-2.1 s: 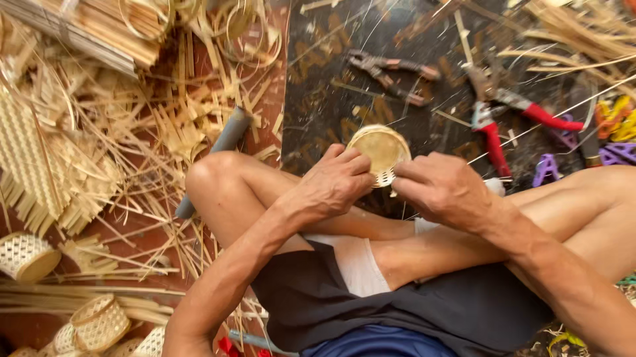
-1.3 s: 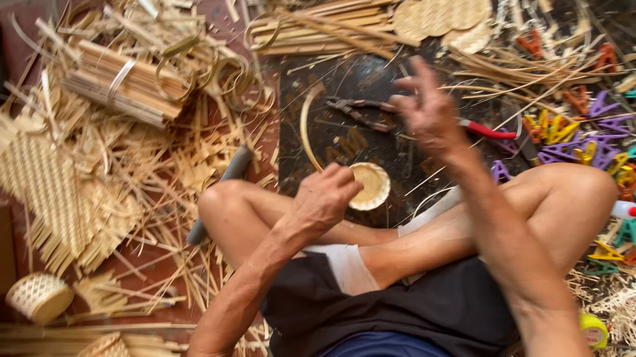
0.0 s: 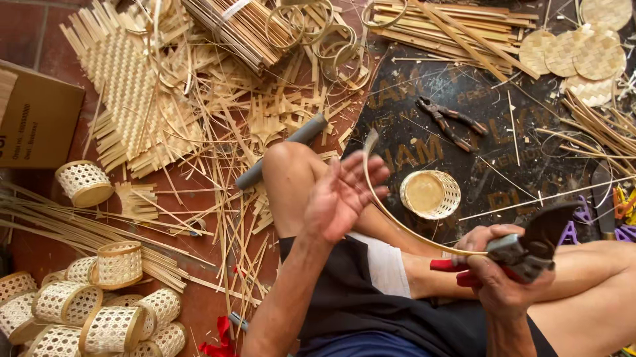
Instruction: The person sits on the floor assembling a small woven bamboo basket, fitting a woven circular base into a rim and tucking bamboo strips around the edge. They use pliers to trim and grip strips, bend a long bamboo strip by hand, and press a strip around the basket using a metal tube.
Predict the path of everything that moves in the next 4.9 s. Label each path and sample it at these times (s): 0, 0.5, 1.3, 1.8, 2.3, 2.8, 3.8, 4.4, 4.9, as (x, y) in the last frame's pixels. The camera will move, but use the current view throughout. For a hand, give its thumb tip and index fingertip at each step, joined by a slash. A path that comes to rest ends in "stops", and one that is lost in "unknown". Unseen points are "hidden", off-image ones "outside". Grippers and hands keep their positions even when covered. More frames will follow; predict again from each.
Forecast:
small woven bamboo basket: (430, 194) (430, 194) (430, 194) (430, 194) (430, 194) (430, 194) (435, 205) (434, 206) (430, 208)
red-handled pruning shears: (515, 252) (489, 237) (455, 264) (456, 262) (513, 160) (525, 171) stops
curved bamboo rim strip: (390, 216) (347, 150) (348, 175) (349, 174) (392, 198) (416, 199) (438, 186) (438, 186) (433, 190)
left hand: (332, 155)/(359, 153) (396, 198)/(407, 189) (424, 218)/(426, 209) (427, 220)/(429, 208) (383, 198)/(387, 187) (316, 161)/(337, 167) (400, 232)/(416, 224) (413, 225)/(411, 220) (419, 238)/(417, 235)
right hand: (475, 256)/(495, 234) (459, 251)/(470, 214) (435, 281)/(440, 247) (435, 278)/(438, 249) (494, 171)/(529, 154) (535, 217)/(521, 188) (434, 253)/(434, 242) (437, 256)/(435, 240) (460, 257)/(456, 246)

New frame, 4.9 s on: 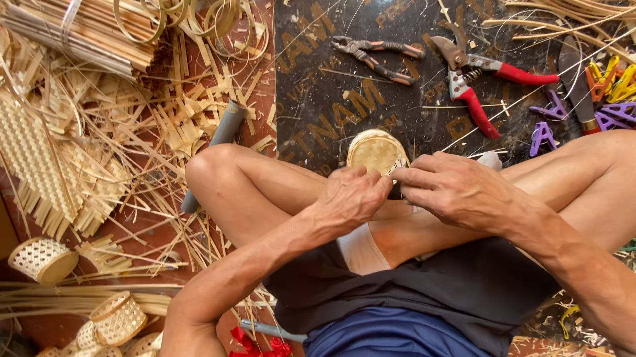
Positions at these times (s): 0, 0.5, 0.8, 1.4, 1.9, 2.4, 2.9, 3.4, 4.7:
small woven bamboo basket: (378, 157) (378, 153) (374, 154) (372, 157) (372, 155) (370, 157) (373, 161) (372, 161) (380, 174)
left hand: (379, 189)/(377, 187) (371, 185)/(369, 183) (374, 185)/(370, 180) (372, 190)/(368, 187) (359, 188)/(367, 178) (357, 182)/(363, 174) (366, 188)/(370, 181) (364, 184)/(369, 177) (361, 195)/(359, 174)
right hand: (422, 199)/(415, 189) (418, 205)/(410, 194) (415, 200)/(403, 185) (408, 195)/(394, 180) (403, 195)/(389, 180) (397, 200)/(390, 189) (398, 207)/(393, 192) (398, 205)/(393, 190) (584, 230)/(571, 216)

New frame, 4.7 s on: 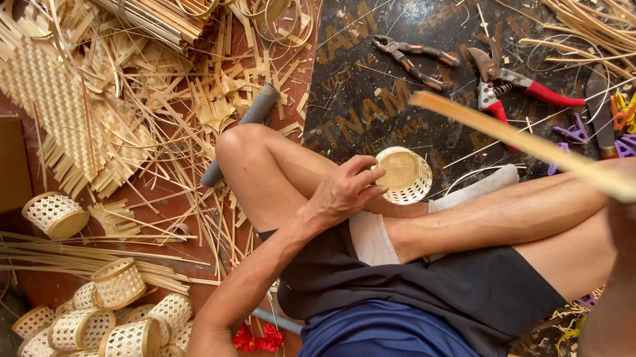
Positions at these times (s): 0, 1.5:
small woven bamboo basket: (402, 176) (420, 169)
long flat bamboo strip: (527, 144) (449, 204)
left hand: (381, 193)/(383, 172) (393, 261)/(393, 247)
right hand: (607, 240)/(594, 227) (531, 248)/(518, 231)

